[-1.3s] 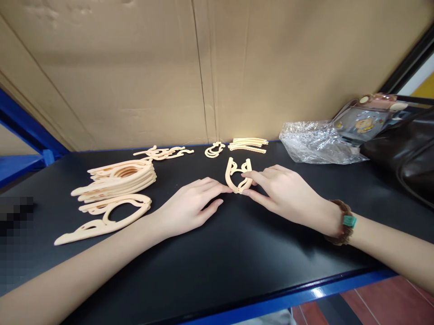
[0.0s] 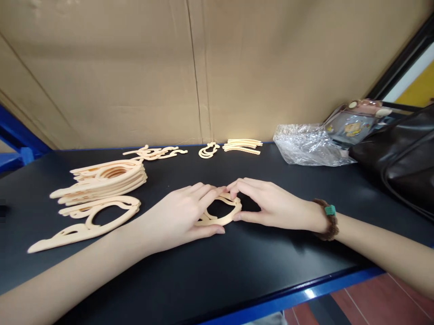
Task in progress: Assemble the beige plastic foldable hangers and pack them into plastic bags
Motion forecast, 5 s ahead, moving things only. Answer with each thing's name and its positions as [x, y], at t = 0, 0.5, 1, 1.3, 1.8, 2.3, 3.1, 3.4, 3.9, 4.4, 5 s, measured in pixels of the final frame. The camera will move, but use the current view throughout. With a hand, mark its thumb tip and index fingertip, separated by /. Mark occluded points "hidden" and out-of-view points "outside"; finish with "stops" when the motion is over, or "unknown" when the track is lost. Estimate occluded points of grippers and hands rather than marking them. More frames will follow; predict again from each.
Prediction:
beige foldable hanger: [216, 210] [141, 210] [92, 224] [93, 225] [95, 223] [94, 225] [86, 225] stops
beige wavy hanger arm pieces: [168, 152] [168, 152] [168, 152] [168, 152] [168, 152] [168, 152] [168, 152] [168, 152] [178, 152] [178, 147] [178, 142]
left hand: [225, 229]/[229, 195] [148, 216]/[173, 176] [97, 229]/[126, 187] [101, 230]/[130, 197] [100, 224]/[130, 201] [97, 226]/[131, 201] [152, 178]/[159, 163] [170, 154]/[172, 146] [181, 157]/[175, 159] [178, 152]/[180, 150] [178, 135]/[179, 128]

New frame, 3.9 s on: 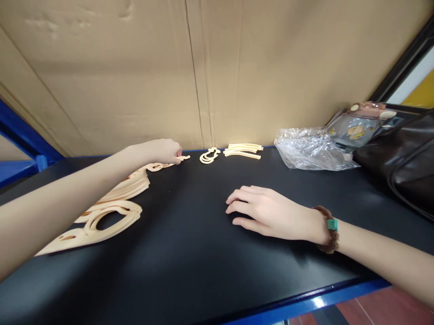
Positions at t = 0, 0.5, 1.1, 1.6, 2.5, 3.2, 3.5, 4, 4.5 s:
beige wavy hanger arm pieces: [178, 159] [178, 153] [178, 149] [188, 179] [217, 197] [215, 206] [219, 211] [227, 220] [227, 220]
left hand: [181, 163]/[176, 165] [179, 159]/[181, 156] [178, 142]/[180, 135] [189, 171]/[190, 169] [206, 204]/[215, 206] [192, 182]/[191, 168] [202, 167]/[209, 159] [199, 163]/[204, 164] [200, 162]/[200, 161]
right hand: [235, 223]/[231, 217] [235, 222]/[231, 217] [235, 223]/[230, 217] [235, 222]/[231, 217] [233, 221]/[230, 212] [232, 224]/[222, 220] [232, 224]/[222, 221] [246, 177]/[242, 161] [253, 164]/[252, 155]

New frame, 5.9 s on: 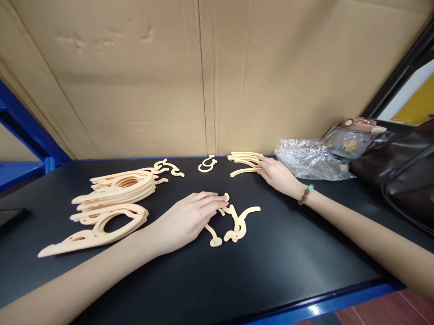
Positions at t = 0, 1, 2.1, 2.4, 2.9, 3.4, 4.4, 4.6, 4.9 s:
beige hanger hook: [214, 227] [203, 235] [203, 235] [203, 235] [203, 235] [203, 235] [203, 235] [201, 234] [204, 271]
beige curved hanger bar: [245, 171] [230, 192] [222, 191] [225, 194] [223, 196] [224, 195] [198, 201] [199, 198] [195, 198]
beige curved hanger bar: [247, 162] [232, 182] [245, 173] [231, 180] [228, 187] [223, 188] stops
left hand: [214, 214]/[230, 207] [204, 196]/[215, 193] [200, 189]/[202, 195] [203, 190]/[207, 194] [205, 195]/[209, 196] [211, 202]/[217, 192] [203, 206]/[211, 197] [205, 196]/[210, 200] [208, 196]/[202, 201]
right hand: [259, 171]/[255, 170] [243, 185]/[244, 186] [257, 163]/[256, 166] [246, 177]/[242, 176] [239, 194]/[233, 189] [238, 193]/[237, 194] [226, 232]/[213, 214] [219, 302]/[201, 263] [222, 320]/[223, 287]

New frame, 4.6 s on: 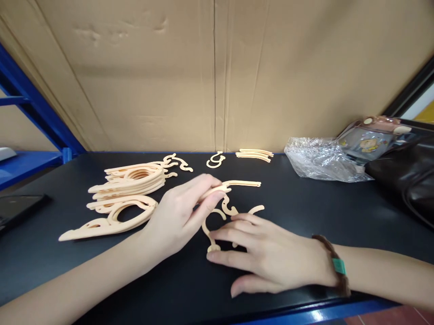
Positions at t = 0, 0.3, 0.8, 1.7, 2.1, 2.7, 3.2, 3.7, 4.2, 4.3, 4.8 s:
beige hanger hook: [210, 228] [213, 265] [247, 290] [246, 187] [255, 183] [242, 193] [248, 199] [247, 199] [243, 200] stops
beige curved hanger bar: [213, 191] [208, 192] [211, 204] [209, 203] [201, 202] [204, 207] [204, 208] stops
left hand: [218, 190]/[222, 194] [220, 191]/[214, 196] [222, 199]/[212, 202] [226, 205]/[220, 210] [226, 207]/[215, 215] [229, 214]/[220, 223] [230, 221]/[221, 220] [240, 223]/[216, 222] [235, 222]/[221, 226] [235, 224]/[222, 228] [235, 224]/[221, 230]
right hand: [231, 297]/[212, 257] [234, 314]/[234, 281] [245, 281]/[236, 276] [256, 184]/[245, 196] [254, 183]/[254, 182] [242, 195]/[236, 188] [241, 197]/[243, 196] [240, 201]/[242, 198] [239, 205]/[243, 203] [239, 205]/[243, 204] [238, 204]/[237, 203]

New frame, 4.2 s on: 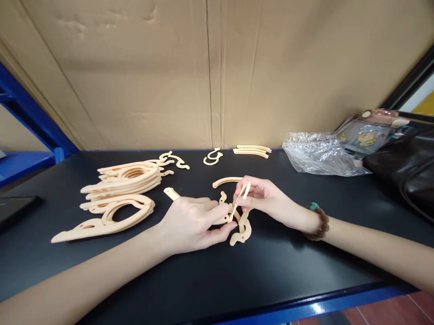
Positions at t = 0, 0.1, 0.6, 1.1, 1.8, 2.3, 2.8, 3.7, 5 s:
beige curved hanger bar: [198, 207] [198, 207] [197, 207] [197, 208] [191, 204] [187, 203] [187, 204] [185, 202] [191, 197]
left hand: [232, 220]/[218, 223] [231, 221]/[219, 226] [232, 222]/[218, 228] [230, 222]/[216, 230] [224, 213]/[214, 217] [219, 211]/[209, 218] [227, 218]/[202, 214] [217, 214]/[196, 218] [219, 203]/[212, 209]
right hand: [235, 202]/[240, 199] [235, 202]/[240, 201] [234, 201]/[234, 199] [233, 202]/[235, 206] [235, 198]/[237, 203] [236, 200]/[240, 207] [236, 202]/[240, 209] [232, 212]/[245, 221] [241, 187]/[244, 201]

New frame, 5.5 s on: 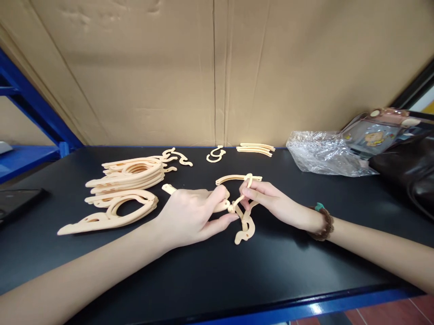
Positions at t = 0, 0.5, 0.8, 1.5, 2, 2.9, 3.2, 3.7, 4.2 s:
beige hanger hook: [244, 191] [242, 196] [241, 197] [238, 208] [238, 208] [241, 194] [245, 189] [246, 189] [242, 196]
beige curved hanger bar: [198, 199] [199, 203] [198, 203] [197, 211] [197, 211] [195, 201] [199, 199] [202, 196] [202, 203]
left hand: [234, 211]/[218, 206] [232, 217]/[219, 220] [231, 217]/[216, 221] [228, 230]/[217, 230] [224, 229]/[216, 232] [224, 218]/[217, 215] [221, 208]/[219, 213] [228, 207]/[217, 209] [233, 215]/[214, 220]
right hand: [243, 188]/[247, 203] [240, 192]/[243, 203] [240, 194]/[245, 205] [237, 204]/[238, 214] [238, 206]/[241, 218] [242, 191]/[250, 207] [246, 182]/[254, 201] [245, 184]/[254, 201] [241, 190]/[253, 209]

